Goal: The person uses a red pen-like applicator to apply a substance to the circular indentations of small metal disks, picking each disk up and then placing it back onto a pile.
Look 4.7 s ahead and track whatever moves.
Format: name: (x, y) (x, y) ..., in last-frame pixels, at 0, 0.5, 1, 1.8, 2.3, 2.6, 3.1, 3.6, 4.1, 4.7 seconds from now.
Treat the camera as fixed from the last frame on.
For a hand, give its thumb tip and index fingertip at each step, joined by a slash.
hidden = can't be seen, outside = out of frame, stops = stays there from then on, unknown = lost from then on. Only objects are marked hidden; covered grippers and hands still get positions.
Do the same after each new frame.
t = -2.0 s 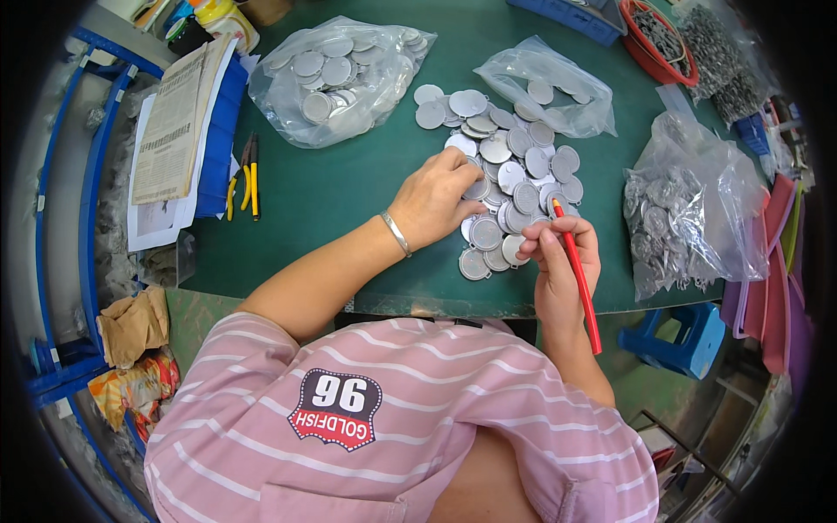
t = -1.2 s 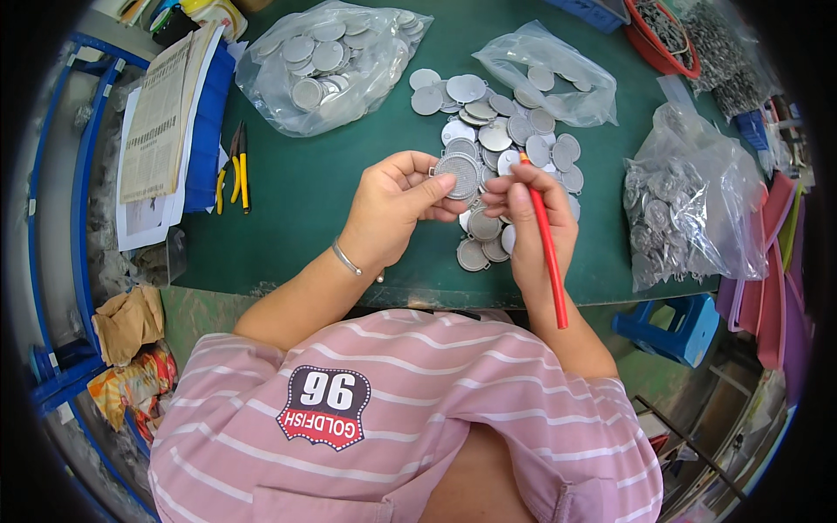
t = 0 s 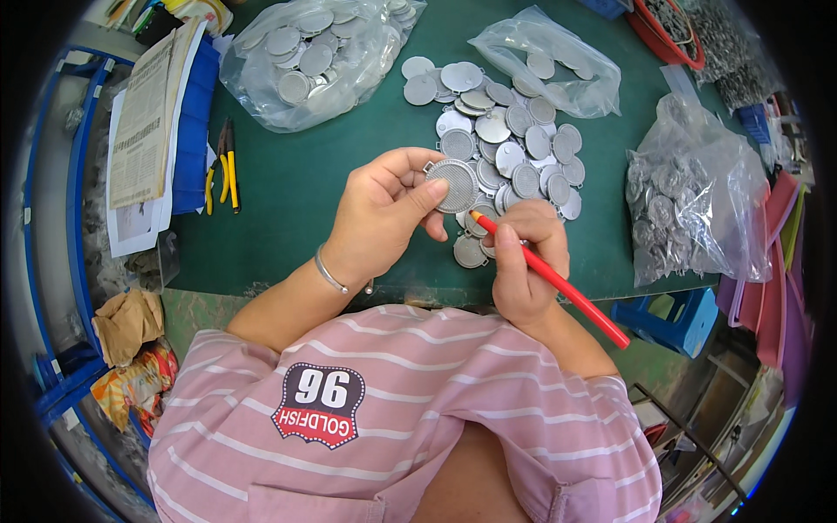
red pen-like applicator: (552, 276) (553, 276) (566, 263) (556, 271) (548, 275) (562, 257) (534, 248) (552, 250) (531, 233) (556, 246)
small metal disk: (451, 186) (449, 200) (448, 201) (451, 198) (451, 204) (452, 204) (473, 194) hidden hidden hidden
small metal disk: (456, 145) (456, 145) (456, 145) (456, 145) (456, 145) (456, 145) (456, 145) (456, 145) (457, 156) (446, 174)
left hand: (444, 183)/(450, 165) (448, 197)/(454, 179) (442, 195)/(452, 179) (439, 187)/(463, 183) (442, 199)/(469, 194) (438, 192)/(464, 184) (440, 181)/(461, 185) (414, 114)/(410, 99) (456, 163)/(446, 144) (445, 159)/(446, 157)
right hand: (500, 228)/(508, 231) (508, 230)/(516, 229) (521, 216)/(527, 218) (507, 226)/(519, 222) (496, 225)/(506, 224) (511, 211)/(520, 201) (484, 203)/(507, 178) (523, 196)/(521, 187) (506, 185)/(516, 171) (528, 190)/(520, 165)

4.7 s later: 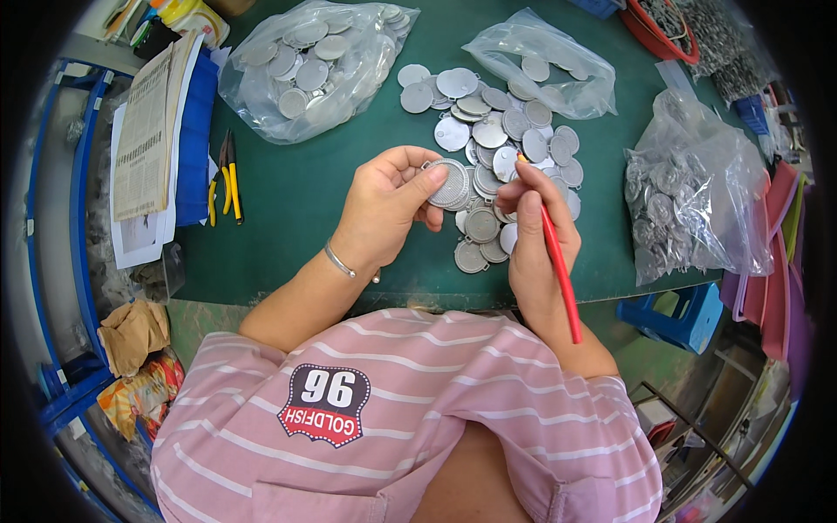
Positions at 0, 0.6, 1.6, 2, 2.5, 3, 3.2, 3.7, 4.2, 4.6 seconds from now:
red pen-like applicator: (556, 250) (565, 268) (567, 269) (564, 275) (558, 273) (547, 284) (538, 283) (549, 245) (558, 245) (545, 246)
small metal disk: (445, 182) (450, 192) (454, 194) (454, 192) (453, 192) (452, 191) (456, 192) (474, 191) hidden hidden
left hand: (444, 167)/(445, 165) (450, 177)/(452, 169) (458, 179)/(457, 175) (454, 175)/(453, 174) (456, 176)/(453, 173) (456, 175)/(450, 175) (455, 175)/(452, 173) (454, 175)/(462, 191) (391, 108)/(395, 96) (456, 184)/(442, 175)
right hand: (526, 195)/(518, 170) (522, 223)/(524, 223) (517, 219)/(517, 225) (517, 227)/(520, 232) (503, 227)/(511, 234) (492, 235)/(499, 239) (481, 237)/(488, 239) (500, 197)/(507, 189) (522, 194)/(523, 184) (507, 196)/(518, 182)

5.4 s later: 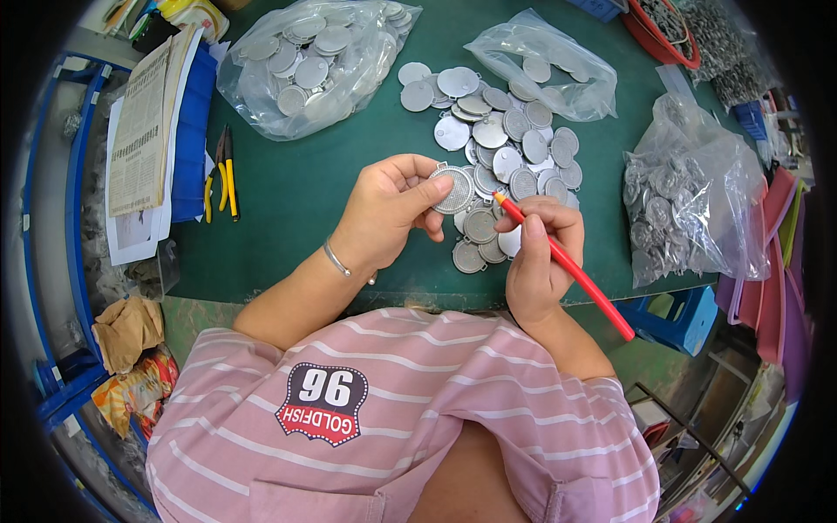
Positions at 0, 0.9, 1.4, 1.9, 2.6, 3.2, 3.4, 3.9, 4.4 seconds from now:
red pen-like applicator: (568, 263) (549, 276) (544, 277) (541, 281) (531, 286) (552, 284) (546, 281) (550, 281) (517, 262)
small metal disk: (450, 190) (451, 194) (450, 195) (450, 195) (450, 195) (444, 201) (444, 202) (447, 206) (446, 196)
left hand: (448, 178)/(448, 176) (452, 181)/(449, 182) (453, 185)/(450, 184) (453, 184)/(447, 183) (446, 181)/(457, 179) stops
right hand: (529, 219)/(529, 210) (496, 232)/(502, 234) (490, 231)/(495, 236) (486, 236)/(490, 239) (477, 243)/(486, 238) (504, 238)/(511, 235) (499, 237)/(504, 236) (500, 236)/(503, 237) (482, 221)/(486, 211)

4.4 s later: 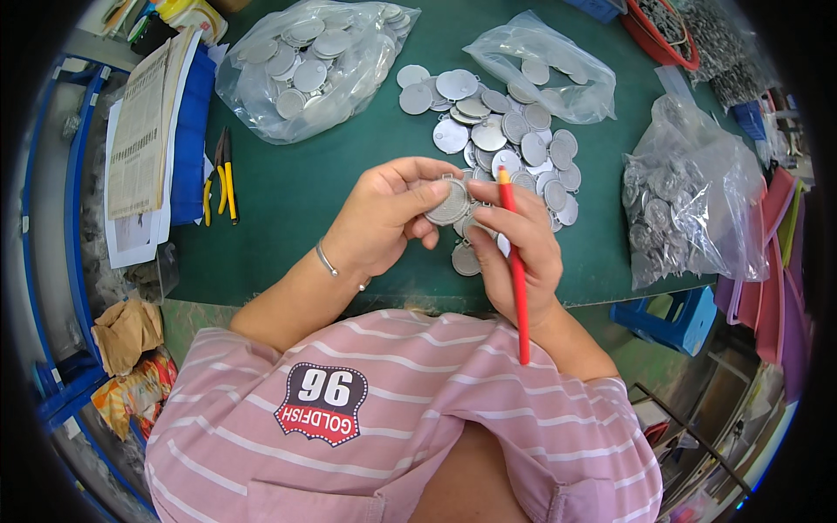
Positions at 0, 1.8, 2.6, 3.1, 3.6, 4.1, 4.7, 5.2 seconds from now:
red pen-like applicator: (517, 265) (532, 252) (543, 279) (531, 285) (546, 287) stops
small metal disk: (446, 200) (310, 82) stops
small metal disk: (416, 98) (455, 201) (451, 199) stops
right hand: (481, 225)/(486, 215) (492, 204)/(496, 192) (488, 234)/(494, 241) (471, 246)/(478, 245) (497, 242)/(502, 243) (489, 242)/(496, 240) (494, 239)/(498, 238) (498, 237)/(504, 235)

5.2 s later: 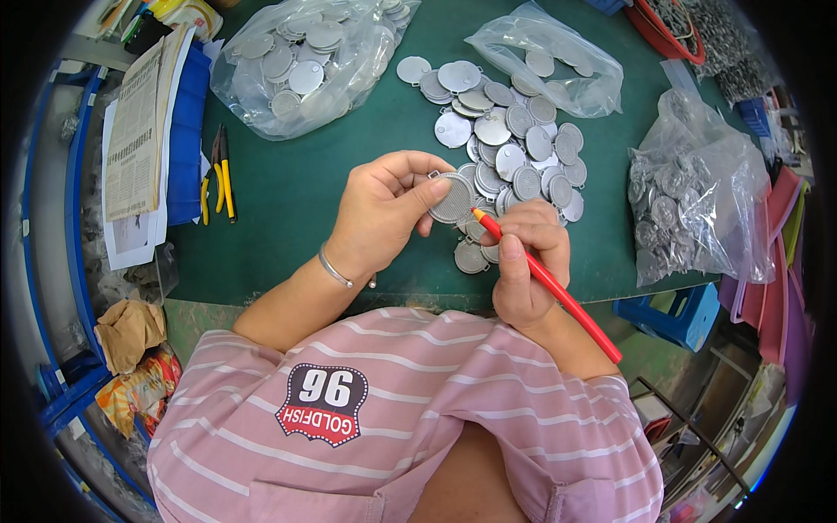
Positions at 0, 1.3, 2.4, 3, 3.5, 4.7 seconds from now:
red pen-like applicator: (549, 282) (553, 246) (539, 241) (532, 251) (565, 274) (544, 285)
small metal disk: (413, 69) (413, 69) (463, 233) (466, 201) (455, 189) (451, 188)
left hand: (446, 181)/(452, 172) (384, 61)/(391, 44) (463, 255)/(469, 210) (455, 182)/(459, 173) (455, 177)/(452, 179) (448, 173)/(447, 177)
right hand: (502, 236)/(508, 233) (515, 198)/(513, 188) (504, 191)/(509, 176) (487, 203)/(495, 190) (525, 227)/(524, 212) (486, 236)/(497, 239)

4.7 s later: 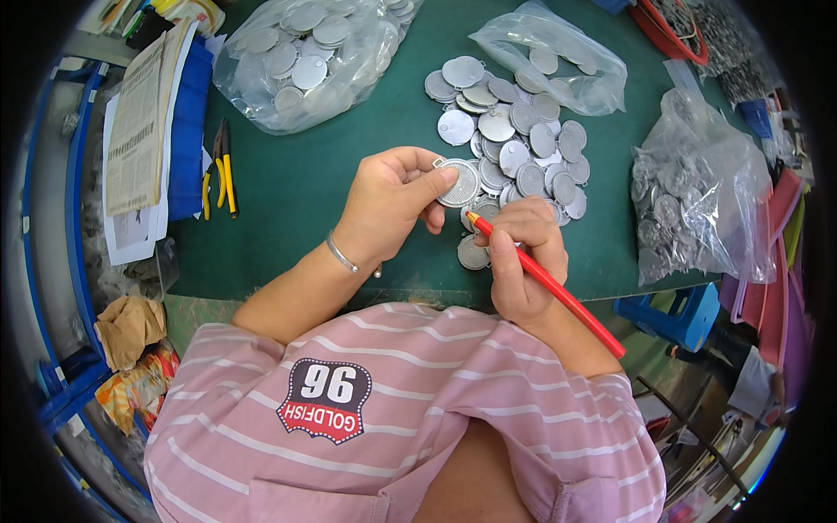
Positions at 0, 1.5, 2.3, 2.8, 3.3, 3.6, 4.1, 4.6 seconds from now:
red pen-like applicator: (548, 281) (560, 271) (570, 264) (562, 254) (562, 253) (568, 252) (528, 246) (572, 262)
small metal disk: (455, 183) (454, 187) (455, 201) (450, 197) hidden hidden hidden hidden
small metal disk: (455, 127) (455, 127) (455, 127) (455, 127) (455, 127) (459, 127) (487, 197) (461, 178)
left hand: (453, 168)/(452, 172) (452, 175)/(452, 176) (455, 177)/(472, 194) (447, 177)/(464, 185) (420, 84)/(415, 57) (459, 141)/(457, 118) (468, 195)/(467, 186) (459, 179)/(461, 164)
right hand: (491, 232)/(501, 235) (511, 225)/(515, 222) (523, 223)/(525, 223) (505, 216)/(506, 220) (509, 220)/(509, 223) (518, 217)/(516, 218) (499, 198)/(513, 183) (540, 212)/(538, 190)

